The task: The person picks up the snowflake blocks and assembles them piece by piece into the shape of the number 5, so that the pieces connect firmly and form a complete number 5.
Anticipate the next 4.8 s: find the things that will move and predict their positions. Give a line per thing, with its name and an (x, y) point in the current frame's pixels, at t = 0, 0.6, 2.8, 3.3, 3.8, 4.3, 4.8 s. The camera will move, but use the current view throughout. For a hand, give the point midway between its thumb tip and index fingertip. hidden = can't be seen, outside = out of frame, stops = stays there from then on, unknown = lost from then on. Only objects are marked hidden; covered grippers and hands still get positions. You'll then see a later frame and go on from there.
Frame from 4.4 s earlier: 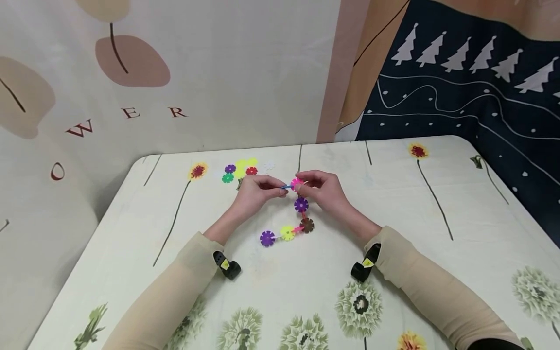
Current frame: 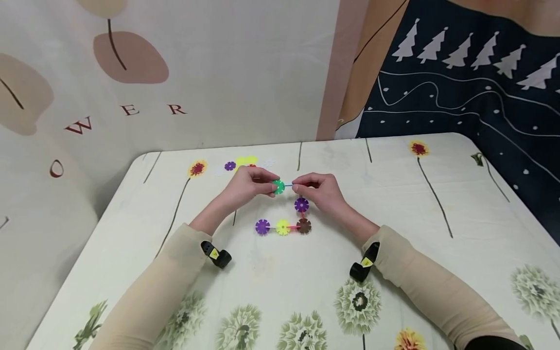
red snowflake block: (252, 166) (252, 166) hidden hidden (265, 181) stops

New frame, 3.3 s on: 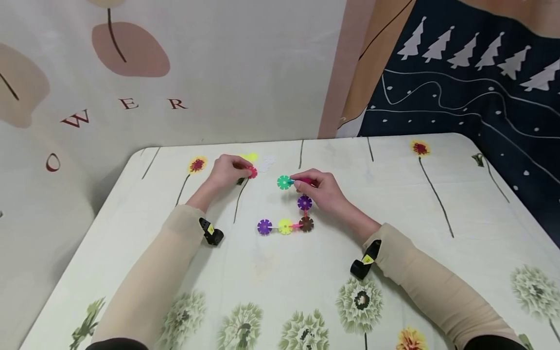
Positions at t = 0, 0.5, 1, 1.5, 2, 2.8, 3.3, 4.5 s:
red snowflake block: hidden (267, 178) (273, 179) (271, 179) (275, 181) (274, 182) (278, 185) (281, 187)

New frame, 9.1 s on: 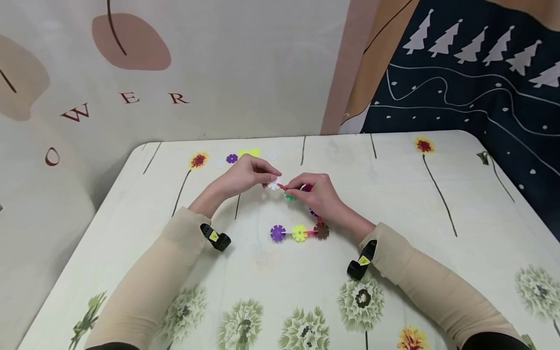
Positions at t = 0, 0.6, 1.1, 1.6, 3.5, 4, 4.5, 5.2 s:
multicolored snowflake block assembly: (314, 213) (316, 212) (314, 214) (315, 216) (318, 219) (319, 218) (322, 217) (325, 217)
green snowflake block: (290, 196) (292, 196) (291, 196) (292, 194) (295, 200) (297, 199) stops
white snowflake block: (270, 155) (270, 155) (270, 155) (270, 155) (272, 155) (273, 170) (268, 179) (271, 178)
left hand: (266, 178) (261, 175) (260, 173) (260, 173) (263, 156) (261, 169) (256, 173) (258, 175)

